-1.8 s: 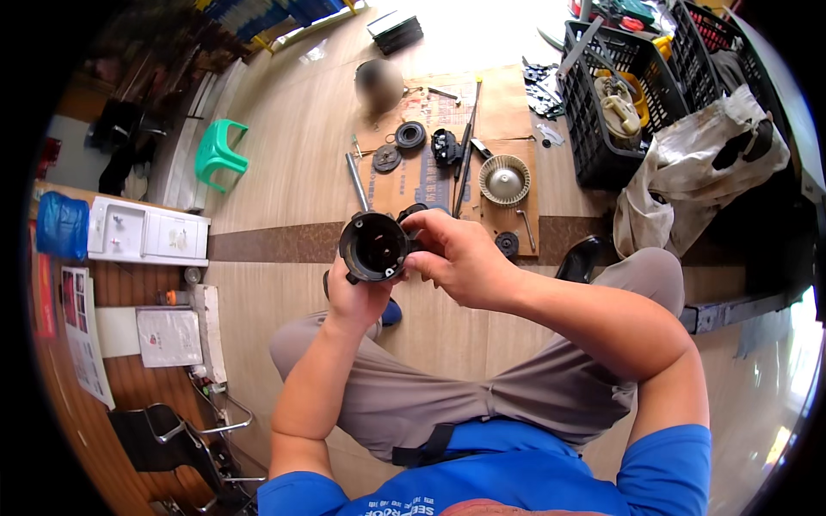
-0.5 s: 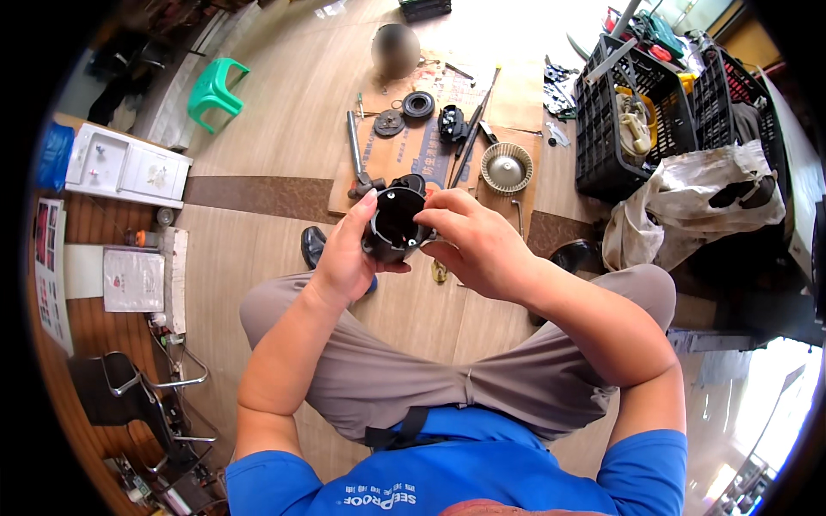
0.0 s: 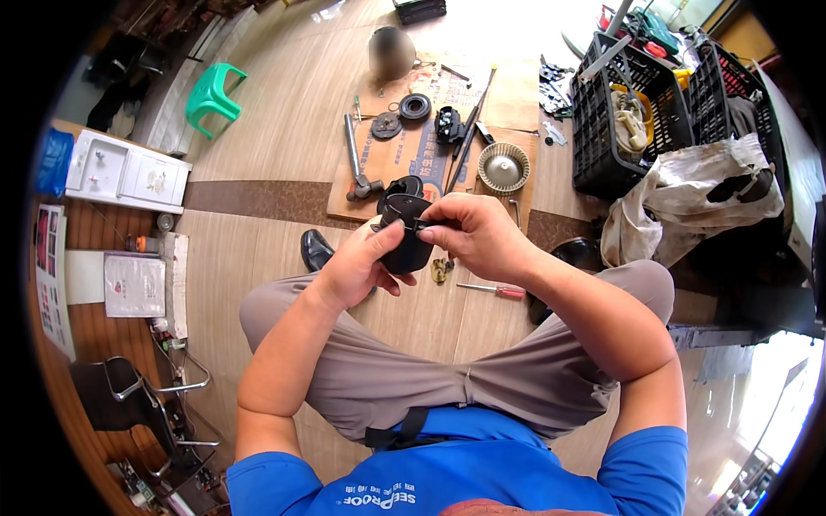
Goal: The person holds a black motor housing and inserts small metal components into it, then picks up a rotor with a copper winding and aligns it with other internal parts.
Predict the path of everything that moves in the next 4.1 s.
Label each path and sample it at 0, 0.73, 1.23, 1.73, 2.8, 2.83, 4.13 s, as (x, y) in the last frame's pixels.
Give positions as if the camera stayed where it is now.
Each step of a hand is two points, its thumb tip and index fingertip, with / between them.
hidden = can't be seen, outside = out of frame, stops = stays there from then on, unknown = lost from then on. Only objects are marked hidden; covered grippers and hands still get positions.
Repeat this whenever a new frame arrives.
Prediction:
black motor housing: (404, 232) (403, 235) (393, 223) (393, 212) (396, 218) (396, 218) (386, 211)
small metal clip: (419, 224) (416, 221) (402, 205) hidden (414, 215) (414, 215) (419, 193)
left hand: (393, 217)/(419, 231) (403, 220)/(417, 226) (386, 206)/(401, 220) (418, 255)/(384, 195) (401, 237)/(400, 196) (400, 236)/(400, 196) (382, 215)/(400, 196)
right hand: (427, 233)/(424, 222) (421, 223)/(418, 224) (412, 212)/(418, 205) (422, 248)/(426, 226) (426, 230)/(420, 209) (426, 230)/(421, 210) (426, 193)/(415, 188)

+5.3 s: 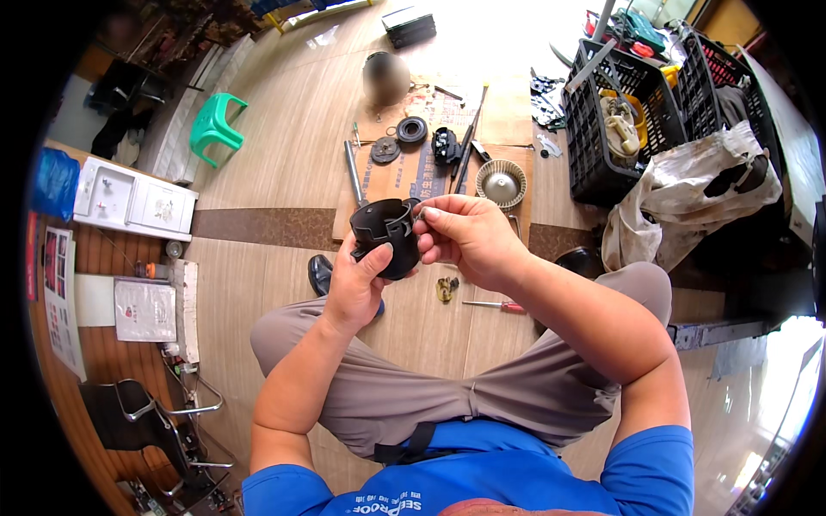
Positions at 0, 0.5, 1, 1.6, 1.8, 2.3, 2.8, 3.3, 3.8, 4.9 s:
black motor housing: (385, 237) (383, 238) (384, 239) (393, 245) (393, 245) (396, 242) (400, 250) (388, 241) (379, 240) (384, 250)
small metal clip: (419, 214) (416, 223) (417, 220) (403, 231) (401, 232) hidden hidden hidden hidden hidden
left hand: (387, 245)/(395, 217) (385, 244)/(395, 221) (382, 241)/(397, 225) (395, 248)/(396, 230) (398, 249)/(396, 232) (411, 270)/(391, 226) (415, 297)/(378, 216) (399, 293)/(367, 207) (394, 287)/(365, 208) (407, 295)/(365, 210)
right hand: (428, 209)/(415, 213) (423, 223)/(407, 215) (423, 223)/(411, 217) (421, 242)/(416, 235) (422, 247)/(418, 240) (427, 259)/(420, 240) (432, 288)/(422, 262) (427, 280)/(417, 268) (418, 279)/(410, 263) (415, 287)/(406, 262)

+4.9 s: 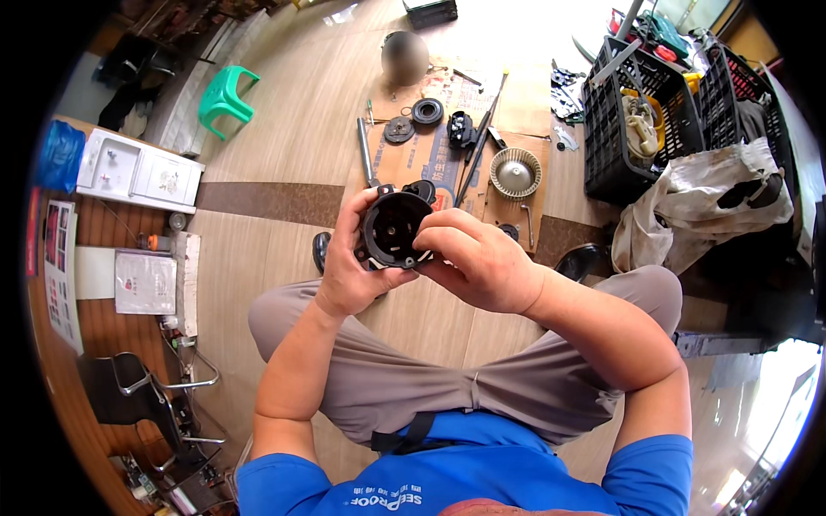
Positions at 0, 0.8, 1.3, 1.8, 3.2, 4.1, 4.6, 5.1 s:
black motor housing: (398, 231) (403, 231) (410, 224) (407, 220) (385, 211) (395, 217) stops
small metal clip: hidden hidden hidden hidden (421, 225) (414, 239) stops
left hand: (419, 279)/(380, 188) (422, 272)/(385, 197) (429, 263)/(410, 211) (422, 251)/(403, 210) (415, 232)/(355, 199) (423, 255)/(380, 195) (422, 258)/(383, 198) (416, 253)/(393, 205)
right hand: (427, 272)/(421, 245) (429, 273)/(419, 250) (431, 263)/(429, 239) (427, 247)/(427, 228) (429, 219)/(426, 215) (431, 251)/(428, 226) (430, 254)/(432, 232) (431, 253)/(431, 235)

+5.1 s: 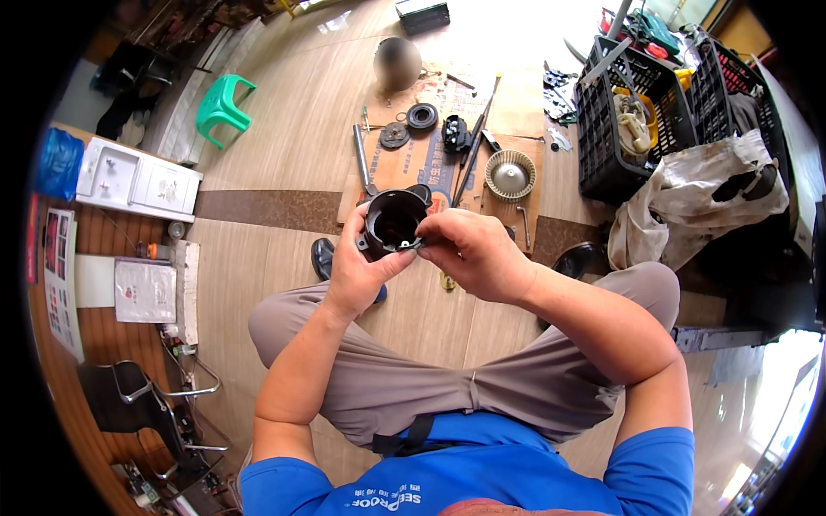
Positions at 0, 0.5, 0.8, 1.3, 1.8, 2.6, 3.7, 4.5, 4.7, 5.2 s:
black motor housing: (394, 224) (398, 229) (397, 233) (393, 241) (390, 235) (205, 236) (204, 265) (370, 204) (396, 189) (407, 191)
small metal clip: (407, 244) (407, 255) (407, 263) (404, 273) (399, 266) hidden hidden (388, 238) (416, 226) (426, 219)
small metal clip: hidden hidden hidden hidden hidden hidden hidden hidden (520, 190) (487, 153)
left hand: (412, 253)/(389, 207) (419, 268)/(390, 206) (420, 277)/(378, 201) (412, 278)/(374, 203) (406, 273)/(368, 201) (197, 254)/(196, 228) (211, 278)/(189, 256) (394, 237)/(337, 164) (414, 220)/(365, 147) (424, 219)/(387, 155)
right hand: (427, 253)/(426, 235) (433, 261)/(424, 244) (438, 271)/(427, 252) (435, 276)/(421, 261) (434, 272)/(417, 249) (401, 278)/(405, 278) (366, 261)/(369, 262) (491, 201)/(481, 198) (522, 188)/(510, 179) (491, 153)/(474, 149)

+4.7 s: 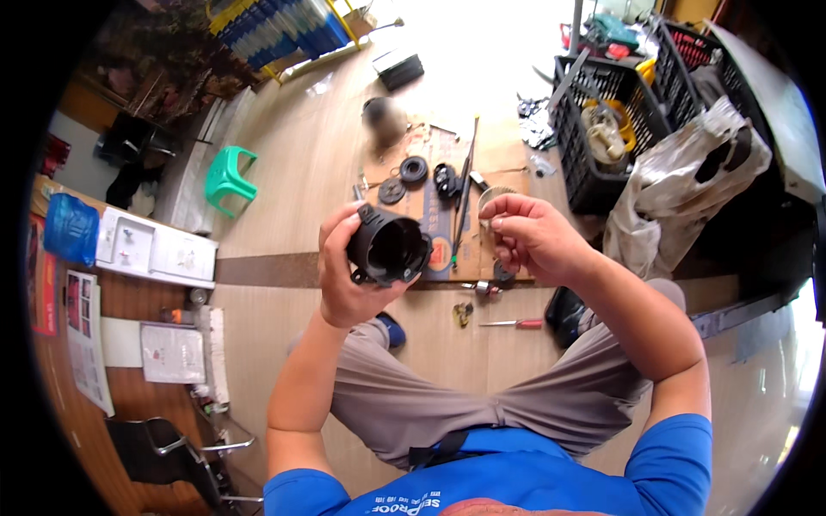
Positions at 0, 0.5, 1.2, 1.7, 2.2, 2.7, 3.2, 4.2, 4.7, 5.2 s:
black motor housing: (387, 246) (400, 245) (429, 226) (438, 243) (428, 246) (437, 251) (440, 256) (445, 260) (428, 244) (442, 256)
small metal clip: (408, 273) (419, 267) (441, 246) (444, 268) hidden hidden hidden hidden (436, 267) (448, 283)
small metal clip: (490, 228) (458, 203) (457, 189) (443, 203) hidden hidden hidden hidden (449, 204) (446, 215)
left hand: (407, 269)/(357, 218) (419, 266)/(378, 219) (449, 254)/(416, 210) (450, 279)/(433, 221) (439, 282)/(427, 219) (441, 286)/(432, 223) (442, 289)/(430, 226) (442, 289)/(432, 229) (438, 277)/(419, 221) (450, 295)/(432, 228)
right hand: (491, 226)/(481, 220) (461, 203)/(448, 201) (460, 180)/(455, 180) (445, 195)/(442, 196) (438, 213)/(433, 211) (435, 220)/(436, 221) (438, 225)/(438, 227) (444, 235)/(447, 236) (451, 199)/(449, 202) (450, 211)/(442, 207)

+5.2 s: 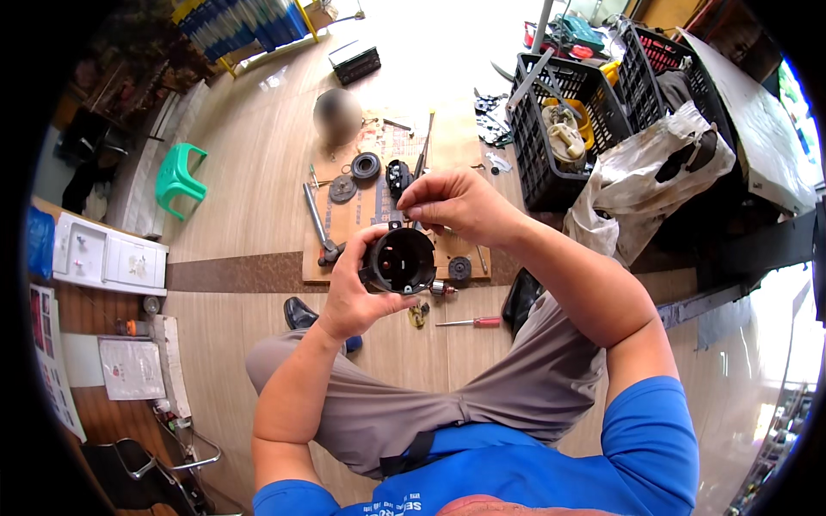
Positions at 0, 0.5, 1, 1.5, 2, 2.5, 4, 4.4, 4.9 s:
small metal clip: (404, 217) (396, 227) (398, 229) (399, 231) (393, 230) hidden hidden hidden hidden
right hand: (409, 213)/(400, 209) (405, 228)/(394, 220) (403, 233)/(398, 232) (404, 228)/(403, 228) (401, 234)/(398, 224) (401, 240)/(401, 228) (406, 246)/(402, 231) (402, 244)/(398, 230) (407, 249)/(401, 235)

